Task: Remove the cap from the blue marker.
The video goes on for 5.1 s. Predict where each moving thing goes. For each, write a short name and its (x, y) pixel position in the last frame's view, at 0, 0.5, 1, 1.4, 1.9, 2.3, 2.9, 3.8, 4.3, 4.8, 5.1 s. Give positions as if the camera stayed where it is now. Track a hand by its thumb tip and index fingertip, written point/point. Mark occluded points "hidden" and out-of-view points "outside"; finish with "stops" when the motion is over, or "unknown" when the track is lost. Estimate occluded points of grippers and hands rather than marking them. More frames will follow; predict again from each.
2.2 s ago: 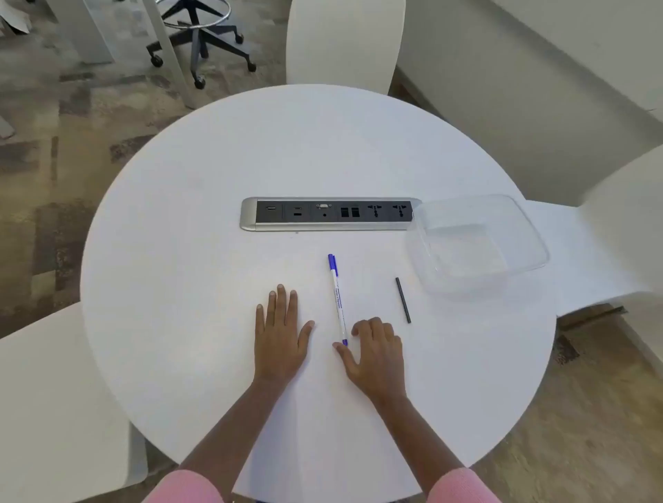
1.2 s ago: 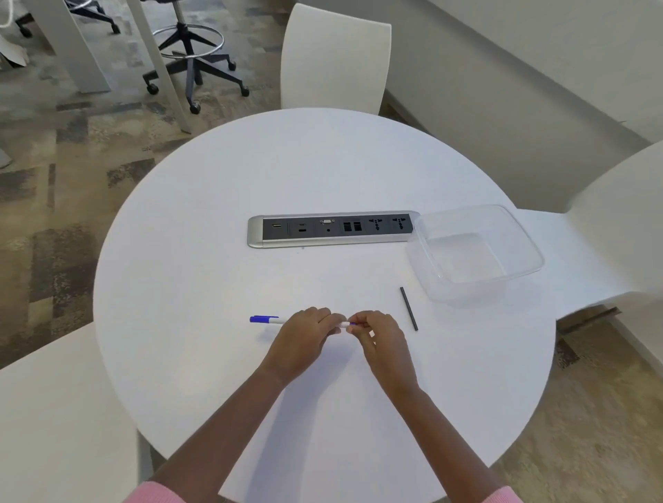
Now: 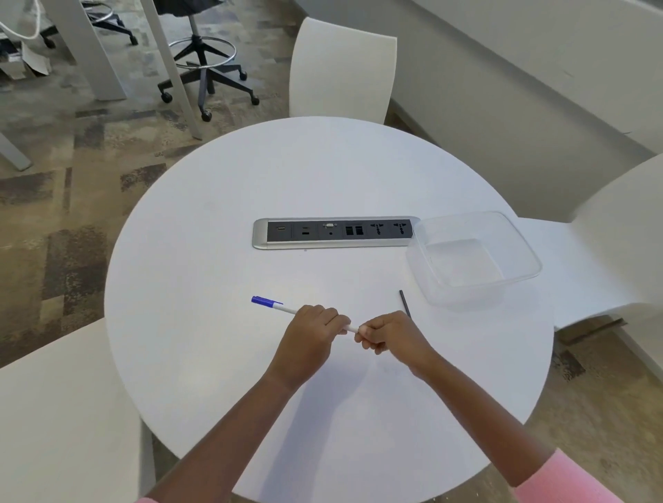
white marker body with blue tip cap: (306, 314) (310, 309) (314, 300) (315, 299) (317, 296) (318, 297) (320, 299) (319, 295) (315, 293) (319, 297) (319, 298)
left hand: (335, 335)/(342, 332) (345, 323)/(348, 319) (346, 317)/(351, 315) (349, 310)/(353, 308) (348, 312)/(355, 310) (353, 313)/(357, 308) (350, 315)/(358, 315) (346, 309)/(353, 311) (345, 311)/(351, 307) (345, 311)/(354, 313) (345, 312)/(353, 313)
right hand: (361, 331)/(355, 343) (370, 321)/(376, 324) (366, 313)/(371, 326) (375, 312)/(380, 313) (369, 309)/(374, 324) (376, 320)/(382, 317) (372, 314)/(377, 329) (369, 312)/(376, 330) (371, 318)/(373, 315) (371, 313)/(379, 333) (372, 315)/(374, 330)

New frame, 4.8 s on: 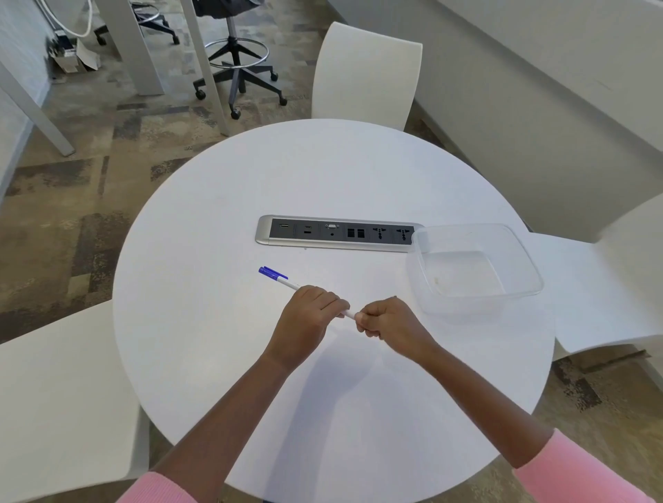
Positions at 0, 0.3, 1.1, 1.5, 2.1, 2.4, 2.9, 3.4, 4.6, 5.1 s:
right hand: (356, 314)/(360, 334) (357, 316)/(355, 331) (353, 313)/(354, 334) (359, 305)/(351, 326) (355, 320)/(366, 327) (351, 311)/(355, 334) (356, 320)/(365, 318) (353, 309)/(360, 334) (356, 309)/(361, 327) (356, 305)/(360, 311)

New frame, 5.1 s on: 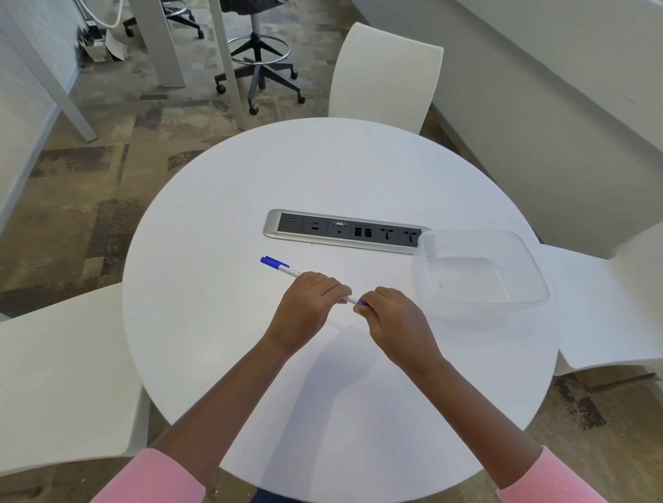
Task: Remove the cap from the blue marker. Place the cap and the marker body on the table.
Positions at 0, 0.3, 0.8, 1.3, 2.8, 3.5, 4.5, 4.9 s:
white marker body with blue tip cap: (309, 281) (310, 280) (306, 282) (305, 282) (299, 285) (287, 284) (351, 321) (377, 299)
narrow blue end cap: (363, 304) (361, 306) (359, 310) (356, 311) (356, 316) (368, 315) (382, 315) (382, 315)
left hand: (337, 297)/(342, 297) (339, 288)/(342, 297) (332, 301)/(337, 299) (333, 294)/(337, 301) (327, 309)/(332, 304) (310, 302)/(317, 303) (346, 343)/(353, 347) (327, 329)/(341, 325)
right hand: (357, 302)/(361, 308) (356, 301)/(359, 322) (351, 315)/(361, 319) (353, 307)/(363, 321) (349, 317)/(354, 313) (375, 324)/(372, 331) (347, 310)/(332, 318) (360, 295)/(356, 304)

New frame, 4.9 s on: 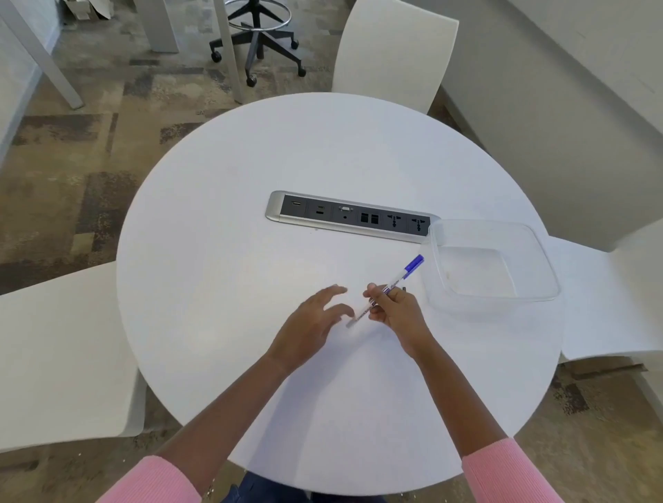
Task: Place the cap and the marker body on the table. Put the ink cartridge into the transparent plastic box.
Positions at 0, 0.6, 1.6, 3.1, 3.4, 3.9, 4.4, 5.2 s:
white marker body with blue tip cap: (386, 290) (371, 282) (377, 253) (352, 297) stops
dark blue ink cartridge: hidden hidden (342, 292) (312, 285) (312, 284) (343, 285) (454, 252) (467, 269)
left hand: (332, 318)/(347, 315) (312, 310)/(300, 288) (309, 309)/(300, 287) (306, 311)/(299, 291) (307, 312)/(300, 292) (310, 311)/(303, 290) (327, 304)/(318, 287) (344, 297)/(328, 272)
right hand: (368, 285)/(363, 294) (363, 284)/(360, 283) (372, 252)/(369, 248) (327, 285)/(330, 276) (325, 292)/(323, 289) (354, 300)/(349, 294) (467, 270)/(461, 263) (486, 264)/(476, 266)

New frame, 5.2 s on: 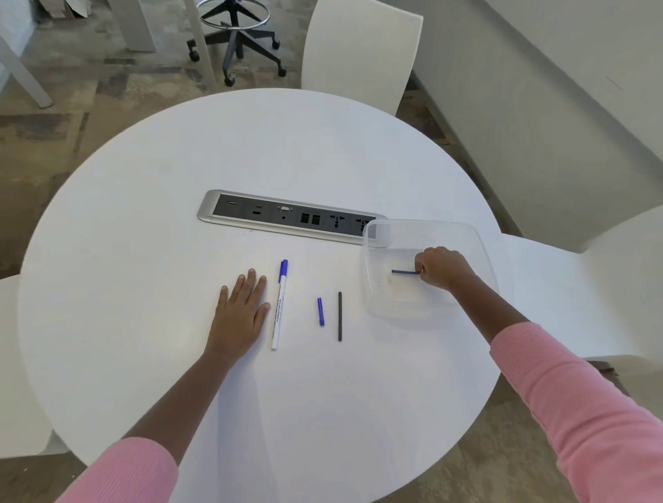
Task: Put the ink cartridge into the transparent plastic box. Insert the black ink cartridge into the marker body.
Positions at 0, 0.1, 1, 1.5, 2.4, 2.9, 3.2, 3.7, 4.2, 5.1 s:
white marker body with blue tip cap: (280, 305) (280, 305) (280, 305) (280, 305) (253, 286) (233, 296) (231, 296) (233, 299) (232, 302) (233, 309)
black ink cartridge: (340, 316) (340, 316) (340, 316) (340, 316) (340, 316) (340, 316) (344, 314) (341, 317) (345, 318) (305, 295)
left hand: (266, 304)/(260, 276) (266, 304)/(260, 276) (242, 309)/(245, 281) (233, 315)/(239, 298) (263, 299)/(276, 311) (252, 297)/(253, 300) (251, 295)/(253, 298) (252, 298)/(254, 298) (253, 301)/(254, 302) (253, 299)/(257, 305)
right hand: (430, 267)/(421, 269) (430, 268)/(422, 270) (346, 260)/(337, 258) (277, 310)/(287, 305) (272, 310)/(265, 304) (333, 327)/(337, 318) (351, 335)/(352, 326) (344, 330)/(352, 327) (347, 329)/(345, 329) (294, 296)/(287, 293)

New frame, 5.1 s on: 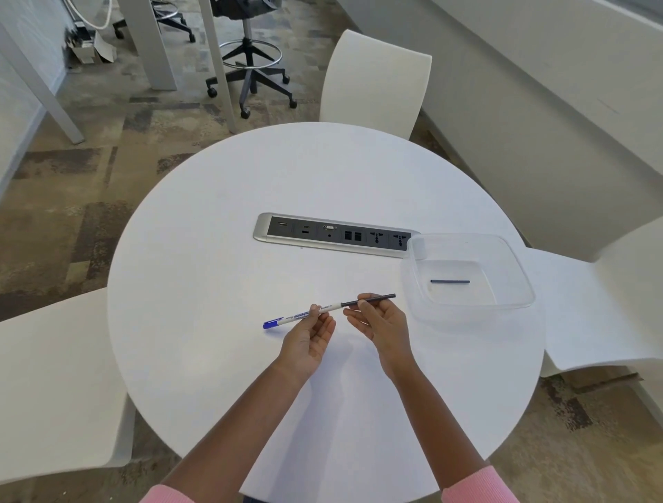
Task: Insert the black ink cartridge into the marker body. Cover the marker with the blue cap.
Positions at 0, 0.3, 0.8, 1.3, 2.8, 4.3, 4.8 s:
white marker body with blue tip cap: (302, 315) (309, 315) (298, 300) stops
narrow blue end cap: (372, 317) (372, 317) (372, 317) (370, 318) (353, 304) stops
left hand: (320, 306)/(326, 311) (324, 307)/(330, 311) (311, 291)/(316, 295) (308, 295)/(313, 299) (313, 299)/(317, 301) stops
right hand: (360, 301)/(356, 298) (351, 305)/(346, 301) (383, 308)/(373, 301) (375, 326)/(379, 326) (361, 308)/(355, 303) (362, 301)/(358, 301) (362, 302)/(358, 304)

